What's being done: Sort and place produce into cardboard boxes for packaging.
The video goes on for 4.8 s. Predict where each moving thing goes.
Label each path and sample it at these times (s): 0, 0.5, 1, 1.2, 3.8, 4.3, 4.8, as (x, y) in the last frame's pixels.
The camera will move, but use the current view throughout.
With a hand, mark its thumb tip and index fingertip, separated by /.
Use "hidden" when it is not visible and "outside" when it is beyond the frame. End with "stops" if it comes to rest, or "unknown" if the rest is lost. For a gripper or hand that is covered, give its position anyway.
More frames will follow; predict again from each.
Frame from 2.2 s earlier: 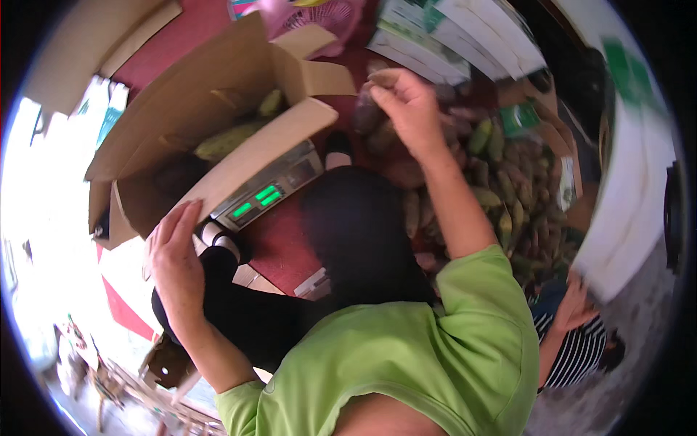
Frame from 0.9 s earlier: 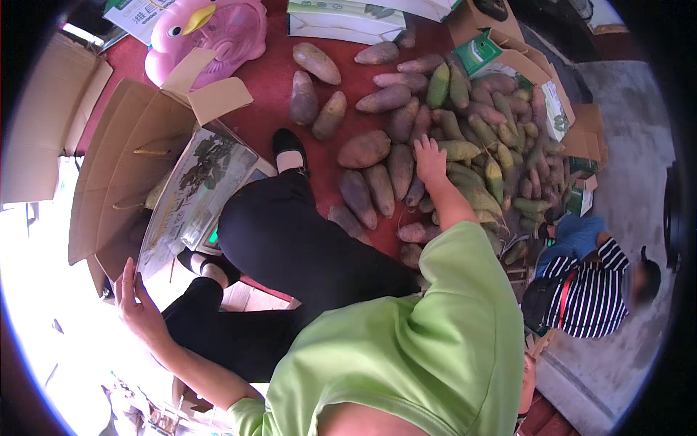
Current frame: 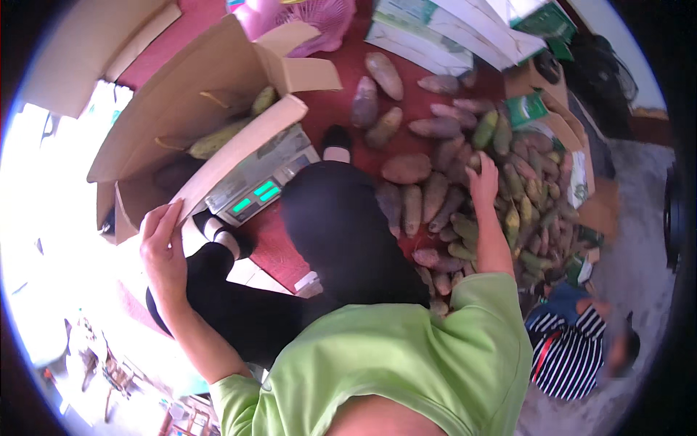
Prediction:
long green radish: (475, 162) (472, 85) (122, 157) (167, 176) hidden hidden hidden
right hand: (469, 170)/(479, 153) (538, 100)/(541, 80) (189, 73)/(197, 42) (176, 125)/(175, 92) (379, 194)/(379, 186) (386, 190)/(388, 185) (375, 173)/(377, 175)

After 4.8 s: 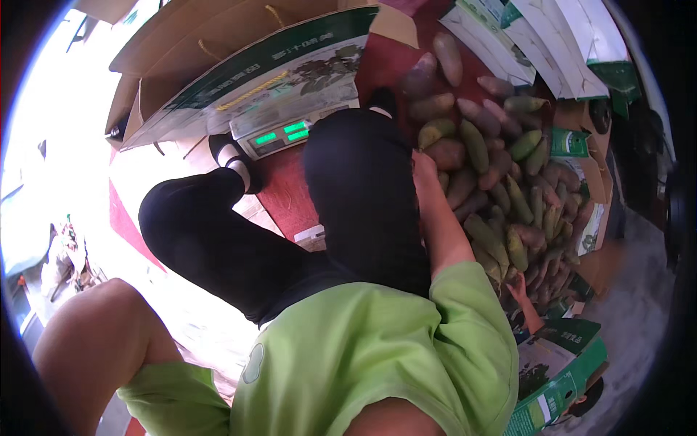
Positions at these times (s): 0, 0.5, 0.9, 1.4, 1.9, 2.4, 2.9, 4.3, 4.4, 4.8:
green radish with thin root: (436, 131) (444, 133) (480, 129) outside (239, 64) stops
dark green radish: (474, 145) (474, 145) (474, 145) (474, 145) (474, 145) (474, 145) (474, 145) (484, 31) (455, 2) (331, 12)
right hand: (410, 147)/(410, 150) (459, 147)/(456, 145) (506, 129)/(502, 127) outside outside (425, 175)/(427, 172) (470, 163)/(478, 145) (546, 64)/(540, 44) (526, 17)/outside outside

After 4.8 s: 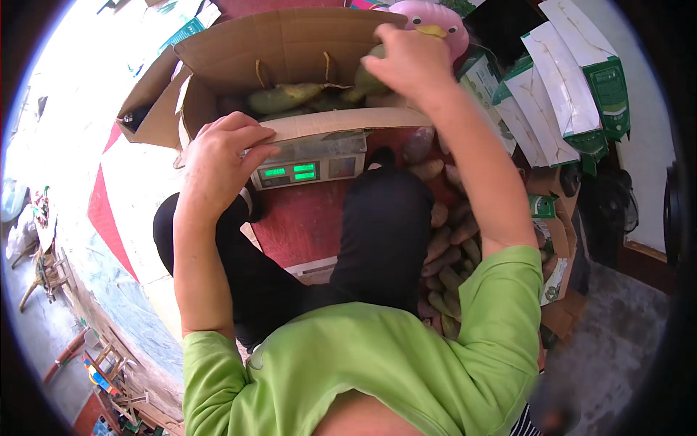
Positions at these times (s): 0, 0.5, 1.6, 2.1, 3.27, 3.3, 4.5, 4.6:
open cardboard produce box with green print: (300, 87) (300, 87) (289, 88) (268, 90) (152, 359) stops
green and white cardboard box: (588, 60) (588, 60) (588, 60) (588, 60) (588, 60) (588, 60) (598, 80) (597, 81)
dark green radish: (372, 74) (340, 79) (340, 79) (340, 79) hidden hidden hidden hidden
left hand: (268, 148)/(265, 132) (266, 141)/(264, 122) (268, 130)/(269, 121) (236, 132)/(235, 132) (139, 341)/(136, 336) (138, 341)/(135, 336) (344, 148)/(357, 140) (334, 144)/(345, 138)
right hand: (371, 56)/(384, 40) (456, 114)/(454, 109) (416, 39)/(425, 19) (368, 12)/(374, 6) (151, 277)/(152, 270) (148, 269)/(150, 263) (613, 132)/(610, 130) (616, 135)/(613, 132)

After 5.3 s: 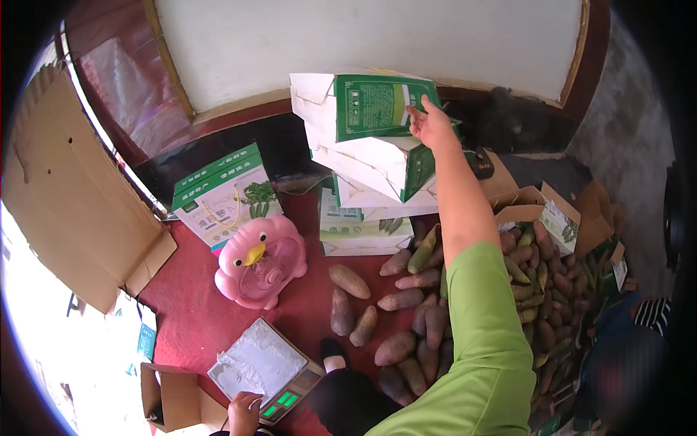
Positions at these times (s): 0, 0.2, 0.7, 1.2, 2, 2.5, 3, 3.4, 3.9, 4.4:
green and white cardboard box: (370, 106) (368, 103) (340, 86) (219, 168) (185, 384) (206, 374) (226, 382) stops
left hand: (261, 403)/(262, 397) (267, 405)/(267, 399) (264, 408)/(265, 404) (249, 419)/(249, 414) (172, 434)/(134, 426) outside/(204, 430) (236, 427)/(236, 414) (229, 427)/(233, 412) (224, 423)/(227, 407) (225, 423)/(225, 408)
right hand: (422, 95)/(416, 104) (410, 91)/(409, 99) (346, 68)/(354, 65) (248, 156)/(253, 128) (265, 360)/(248, 357) (290, 336)/(270, 330) (269, 351)/(275, 316) (264, 350)/(253, 316) (323, 353)/(328, 335) (459, 363)/(455, 351)

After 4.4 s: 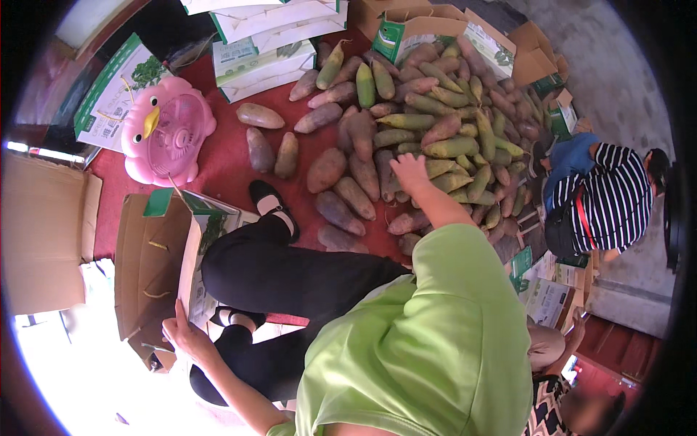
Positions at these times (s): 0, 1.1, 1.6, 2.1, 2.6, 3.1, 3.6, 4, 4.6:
thick green radish: (431, 169) (198, 189) (161, 315) hidden hidden hidden hidden hidden hidden
brownish purple radish: (363, 133) (363, 133) (363, 133) (363, 133) (363, 133) (359, 127) (353, 132) (300, 118) (131, 281)
left hand: (184, 320)/(175, 301) (193, 314)/(184, 298) (191, 318)/(181, 293) (186, 319)/(177, 296) (186, 319)/(175, 299) (190, 324)/(177, 303) (192, 325)/(178, 303) (193, 325)/(181, 304) (200, 318)/(188, 301)
right hand: (402, 176)/(394, 163) (255, 176)/(216, 144) (170, 300)/(161, 291) (239, 210)/(233, 199) (363, 190)/(368, 180) (355, 139)/(376, 123) (351, 135)/(366, 121) (317, 123)/(305, 97) (161, 274)/(124, 258)

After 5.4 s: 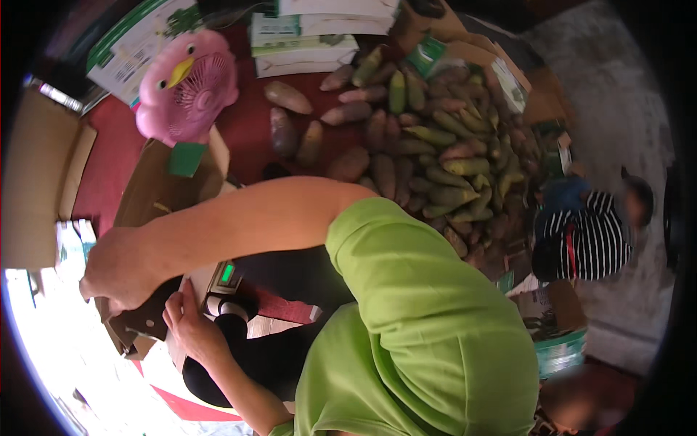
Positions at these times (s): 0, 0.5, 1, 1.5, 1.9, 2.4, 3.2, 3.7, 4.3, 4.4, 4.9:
tapered green radish: (452, 196) (452, 196) (452, 196) (454, 197) (441, 175) (246, 111) hidden hidden hidden hidden (197, 211)
right hand: (121, 306)/(102, 292) (330, 180)/(328, 171) (407, 189)/(415, 193) (443, 191)/(444, 200) (423, 183)/(435, 179) (280, 148)/(261, 94) (190, 198)/(176, 182) (424, 162)/(420, 143) (449, 168)/(447, 162) (450, 166)/(446, 160) (436, 155)/(441, 135)

